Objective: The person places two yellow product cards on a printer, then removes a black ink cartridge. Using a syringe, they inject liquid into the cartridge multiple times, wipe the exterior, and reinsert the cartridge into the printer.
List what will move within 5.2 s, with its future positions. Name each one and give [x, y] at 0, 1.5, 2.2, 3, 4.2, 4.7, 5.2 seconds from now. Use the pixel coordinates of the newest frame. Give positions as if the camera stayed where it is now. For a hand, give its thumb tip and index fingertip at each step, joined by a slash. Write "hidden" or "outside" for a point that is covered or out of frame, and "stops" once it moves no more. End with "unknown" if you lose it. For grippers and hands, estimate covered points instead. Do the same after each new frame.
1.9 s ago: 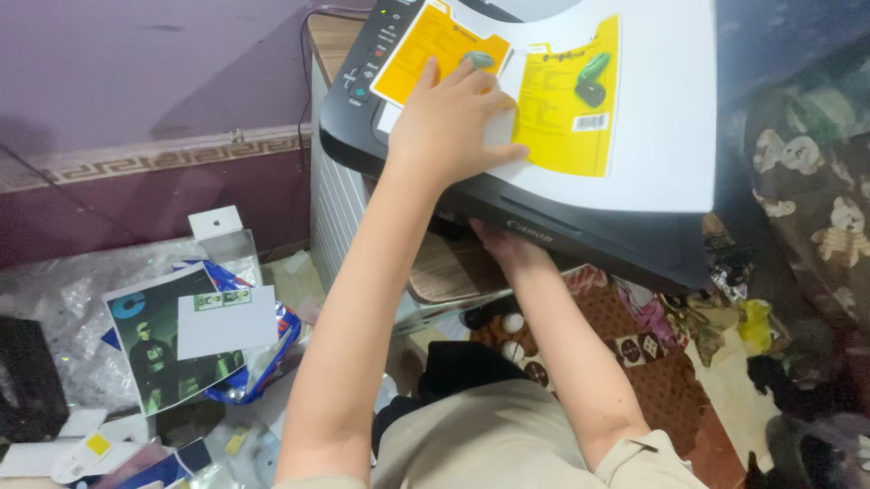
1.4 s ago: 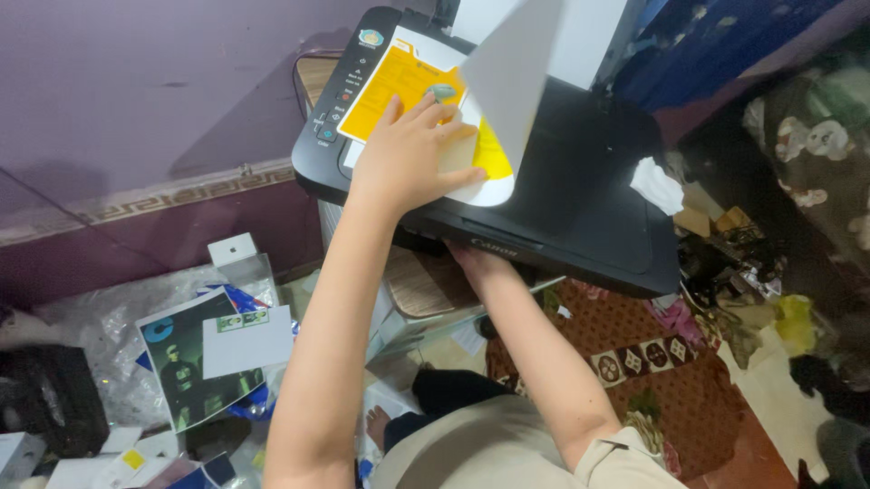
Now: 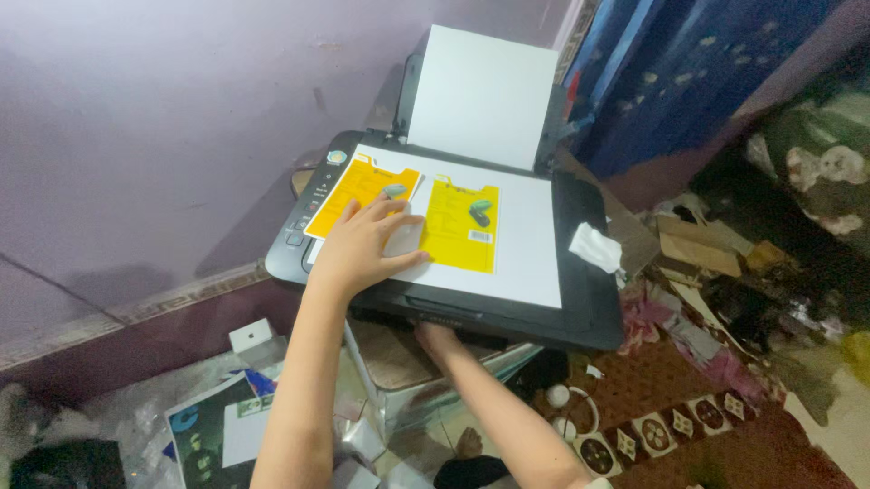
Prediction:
black ink cartridge: hidden hidden [459, 380] [643, 255] [614, 204] [600, 225] [608, 211]
left hand: [423, 258]/[417, 220] [425, 258]/[416, 224] [426, 263]/[415, 227] [443, 249]/[437, 206] [632, 240]/[586, 177] [635, 242]/[591, 186] [625, 231]/[596, 174]
right hand: [420, 279]/[412, 272] [437, 316]/[418, 328] [477, 401]/[469, 447] [672, 275]/[674, 314] [645, 207]/[668, 233] [625, 225]/[652, 253] [619, 227]/[658, 253]

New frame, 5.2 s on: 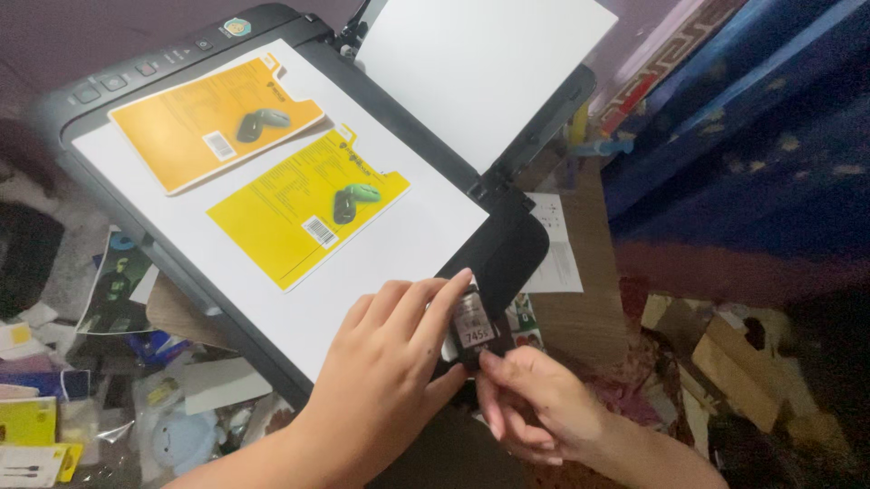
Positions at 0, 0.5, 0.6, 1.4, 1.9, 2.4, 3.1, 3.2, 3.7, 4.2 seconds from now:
black ink cartridge: [473, 329] [479, 330] [479, 329] [478, 341] [474, 345] [471, 352] [470, 348] [470, 351] [467, 353] [464, 354]
left hand: [456, 379]/[458, 272] [464, 373]/[459, 289] [463, 372]/[458, 291] [454, 378]/[452, 307] [453, 385]/[448, 311] [460, 389]/[450, 319] [436, 350]/[446, 324] [437, 351]/[447, 324] [436, 351]/[444, 325] [447, 374]/[441, 326]
right hand: [494, 353]/[507, 430] [730, 232]/[695, 254] [730, 181]/[709, 185] [610, 114]/[616, 86] [606, 129]/[622, 128] [603, 148]/[608, 141] [598, 151]/[600, 127] [599, 148]/[596, 131] [591, 145]/[601, 144] [591, 132]/[602, 132]

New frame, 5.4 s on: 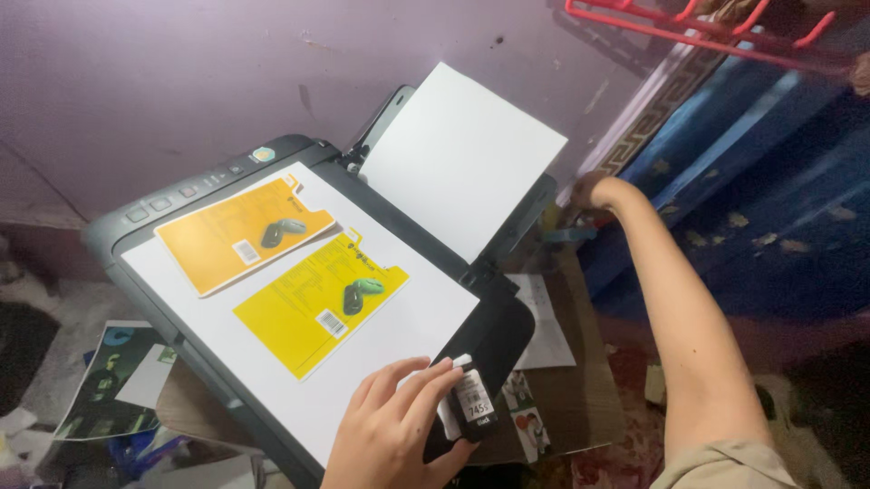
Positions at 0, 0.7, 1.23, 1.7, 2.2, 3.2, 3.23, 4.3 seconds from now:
clear syringe with needle: hidden hidden hidden hidden hidden [501, 280] [500, 280] [478, 315]
right hand: [569, 203]/[576, 202] [566, 209]/[567, 201] [563, 204]/[566, 201] [566, 195]/[570, 201] [587, 172]/[596, 168] [494, 362]/[486, 347] [494, 361]/[484, 348] [485, 387]/[480, 378]

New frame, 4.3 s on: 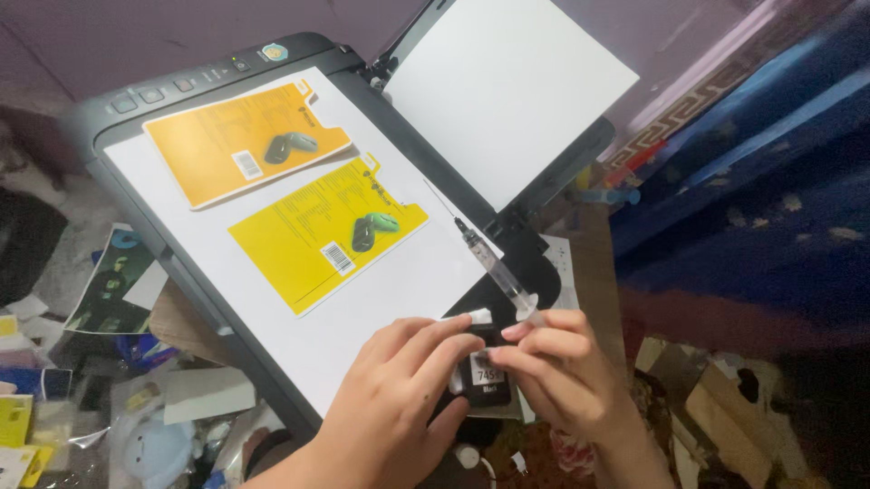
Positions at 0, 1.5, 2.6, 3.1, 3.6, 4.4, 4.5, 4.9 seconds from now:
black ink cartridge: [484, 364] [485, 336] [482, 332] stops
clear syringe with needle: [502, 276] [552, 340] [581, 282] [681, 277] [628, 304] [634, 241] [638, 257] [625, 297]
left hand: [459, 409]/[475, 344] [456, 396]/[466, 352] [457, 383]/[468, 365] [471, 374]/[459, 360] [468, 374]/[461, 360] [469, 364]/[472, 350] [471, 364]/[479, 347] [468, 372]/[474, 351]
right hand: [499, 356]/[496, 348] [496, 403]/[505, 399] [605, 371]/[628, 357] [767, 277]/[731, 247] [685, 314]/[665, 277] [689, 237]/[665, 204] [692, 260]/[666, 223] [634, 315]/[629, 281]

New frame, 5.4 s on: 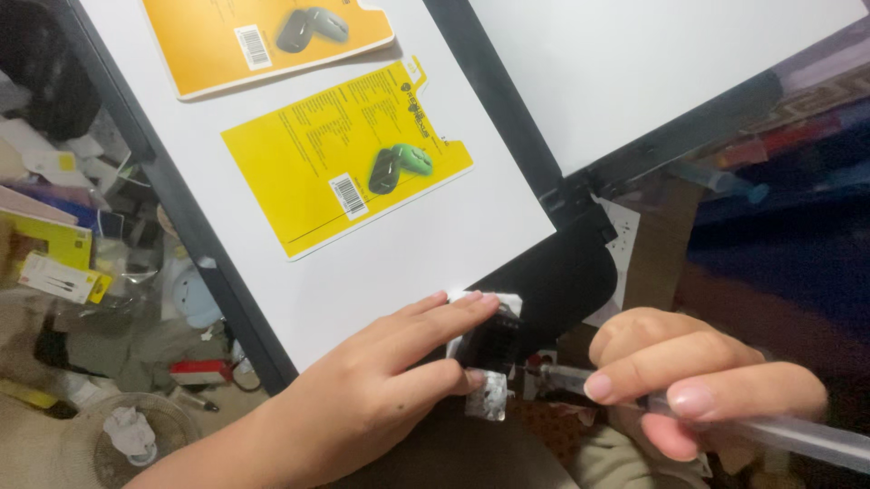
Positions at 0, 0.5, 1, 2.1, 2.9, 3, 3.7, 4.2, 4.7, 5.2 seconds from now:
black ink cartridge: [487, 341] [491, 347] [495, 351] [493, 360] [496, 363] [496, 361] [498, 357] [499, 358] [495, 350] [501, 345]
clear syringe with needle: [680, 407] [654, 441] [616, 466] outside outside outside outside outside outside outside
left hand: [471, 394]/[440, 374] [465, 403]/[446, 381] [463, 405]/[446, 388] [458, 414]/[449, 397] [457, 408]/[448, 398] [457, 408]/[448, 397] [456, 406]/[450, 397] [452, 402]/[460, 396] [460, 402]/[448, 385] [463, 403]/[447, 387]
right hand: [677, 440]/[700, 387] [631, 481]/[656, 425] [608, 488]/[650, 460] outside outside outside outside outside outside outside

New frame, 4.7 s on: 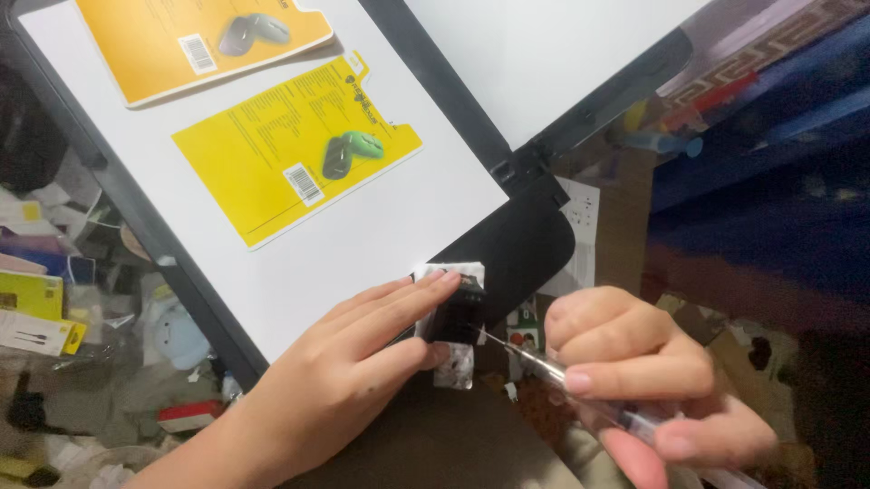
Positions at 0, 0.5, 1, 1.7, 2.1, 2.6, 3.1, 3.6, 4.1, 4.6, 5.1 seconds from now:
black ink cartridge: [455, 311] [461, 306] [464, 297] [464, 294] [460, 298] [459, 302] [462, 302] [462, 300] stops
clear syringe with needle: [618, 412] [561, 452] [549, 465] [547, 440] [548, 373] [557, 413] [551, 451] [507, 468] [539, 457] [549, 449] [554, 447]
left hand: [428, 363]/[415, 347] [431, 363]/[414, 350] [442, 356]/[420, 338] [433, 353]/[426, 339] [423, 359]/[426, 334] [423, 364]/[426, 339] [425, 373]/[427, 346] [427, 372]/[432, 342] [429, 367]/[422, 350] [433, 363]/[426, 346] [430, 367]/[435, 341]
right hand: [654, 473]/[678, 419] [553, 465]/[579, 453] outside [539, 484]/[578, 437] [520, 402]/[517, 327] [537, 468]/[568, 404] outside/[593, 484] outside outside outside/[594, 471] outside/[604, 475]

